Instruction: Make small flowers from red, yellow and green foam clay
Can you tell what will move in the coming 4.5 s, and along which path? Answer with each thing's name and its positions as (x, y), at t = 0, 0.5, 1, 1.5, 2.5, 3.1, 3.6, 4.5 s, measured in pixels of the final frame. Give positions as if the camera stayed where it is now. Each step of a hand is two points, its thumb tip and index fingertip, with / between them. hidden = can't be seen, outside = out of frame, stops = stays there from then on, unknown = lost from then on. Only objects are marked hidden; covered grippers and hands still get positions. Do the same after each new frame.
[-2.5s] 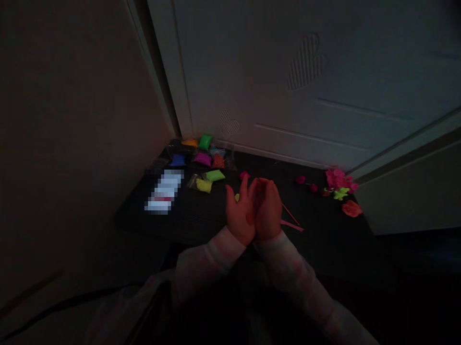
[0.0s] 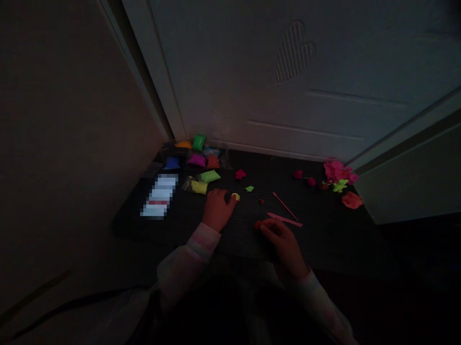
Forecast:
small reddish-brown clay disc: (258, 225) (258, 226) (268, 227) (271, 229) (263, 221) (261, 219) (260, 220) (254, 223)
layered yellow, red and green clay piece: (236, 197) (239, 200) (264, 213) (271, 221) (260, 217) (259, 216) (243, 211) (238, 204)
left hand: (235, 196)/(233, 195) (239, 200)/(239, 197) (263, 219)/(262, 205) (267, 230)/(269, 215) (249, 213)/(258, 211) (254, 217)/(258, 212) (246, 213)/(245, 207) (236, 204)/(236, 202)
right hand: (261, 226)/(262, 226) (261, 227)/(262, 225) (272, 232)/(273, 227) (277, 237)/(279, 232) (267, 223)/(269, 220) (266, 221)/(267, 218) (262, 219)/(262, 218) (256, 223)/(254, 223)

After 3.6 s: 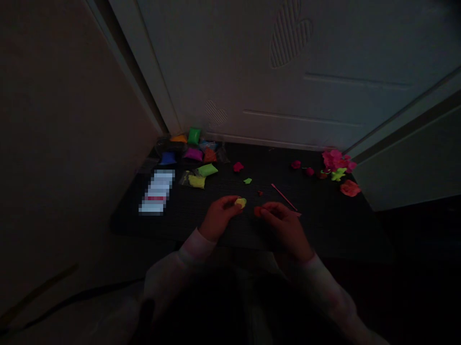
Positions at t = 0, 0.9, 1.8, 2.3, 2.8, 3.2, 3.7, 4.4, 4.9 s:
small reddish-brown clay disc: (258, 211) (252, 214) (253, 215) (242, 215) (249, 217) hidden hidden (239, 214) (237, 216)
layered yellow, red and green clay piece: (241, 203) (236, 197) (231, 194) stops
left hand: (244, 205)/(243, 199) (234, 197)/(234, 195) (246, 204)/(248, 204) (238, 182)/(263, 182) (242, 180)/(266, 172) (242, 177)/(262, 172) (241, 179)/(264, 174) (230, 178)/(255, 171) (229, 180)/(254, 174)
right hand: (260, 210)/(260, 209) (254, 214)/(253, 215) (253, 216)/(254, 218) (244, 215)/(243, 215) (264, 184)/(255, 179) (253, 183)/(246, 177) (254, 183)/(245, 179) (260, 214)/(256, 220) (260, 219)/(255, 225)

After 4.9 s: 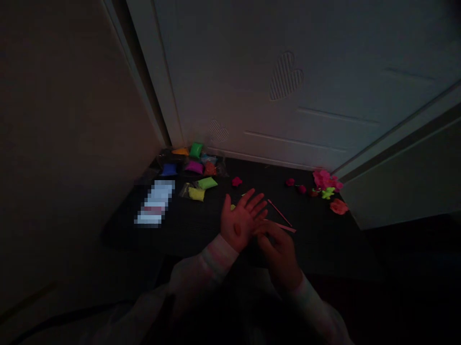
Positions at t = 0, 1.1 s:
small reddish-brown clay disc: (237, 230) (256, 226)
left hand: (230, 194)/(254, 190) (256, 228)/(255, 223)
right hand: (259, 234)/(255, 239) (256, 228)/(251, 228)

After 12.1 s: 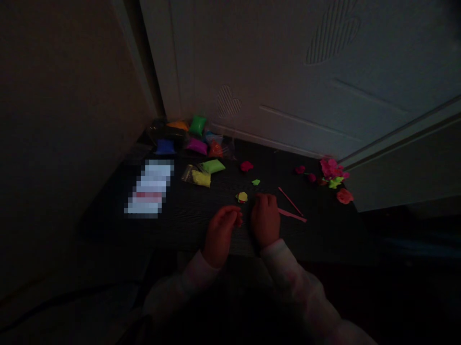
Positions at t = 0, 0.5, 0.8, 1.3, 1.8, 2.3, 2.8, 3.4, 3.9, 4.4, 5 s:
small reddish-brown clay disc: (254, 226) (254, 226) (254, 226) (254, 226) (254, 226) (254, 226) (254, 227) (269, 225) (292, 231) (290, 228) (289, 225)
layered yellow, red and green clay piece: (242, 197) (242, 197) (242, 197) (242, 197) (242, 197) (242, 197) (244, 197) (255, 206) (280, 221) stops
left hand: (236, 212)/(238, 209) (237, 212)/(239, 209) (238, 211)/(239, 209) (237, 212)/(239, 209) (237, 211)/(239, 210) (236, 212)/(240, 210) (246, 197)/(242, 192) (264, 211)/(259, 201) (293, 230)/(290, 215) (284, 225)/(283, 215) (280, 222)/(279, 215)
right hand: (258, 203)/(253, 197) (264, 202)/(259, 196) (268, 202)/(260, 196) (261, 204)/(255, 195) (260, 203)/(254, 195) (265, 209)/(259, 207) (257, 228)/(254, 226) (275, 228)/(272, 225) (300, 234)/(301, 231) (298, 231)/(298, 225) (296, 227)/(293, 222)

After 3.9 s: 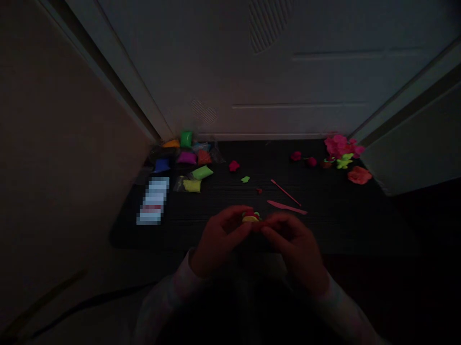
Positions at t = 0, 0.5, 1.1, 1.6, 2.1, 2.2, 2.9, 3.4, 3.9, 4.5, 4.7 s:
layered yellow, red and green clay piece: (251, 218) (252, 218) (253, 219) (252, 221) (252, 222) (250, 221) (245, 219) (253, 230) (256, 248) (260, 254) (261, 256)
left hand: (254, 226)/(253, 211) (250, 221)/(251, 211) (248, 219)/(250, 212) (249, 220)/(251, 213) (250, 222)/(251, 213) (250, 222)/(251, 213) (246, 226)/(241, 207) (254, 242)/(243, 210) (251, 259)/(245, 228) (253, 264)/(266, 242) (254, 265)/(266, 243)
right hand: (261, 229)/(265, 226) (262, 226)/(264, 220) (262, 222)/(261, 218) (261, 223)/(262, 219) (262, 223)/(262, 220) (267, 219)/(267, 215) (262, 226)/(259, 220) (260, 239)/(258, 233) (268, 256)/(266, 250) (274, 263)/(268, 260) (276, 264)/(270, 260)

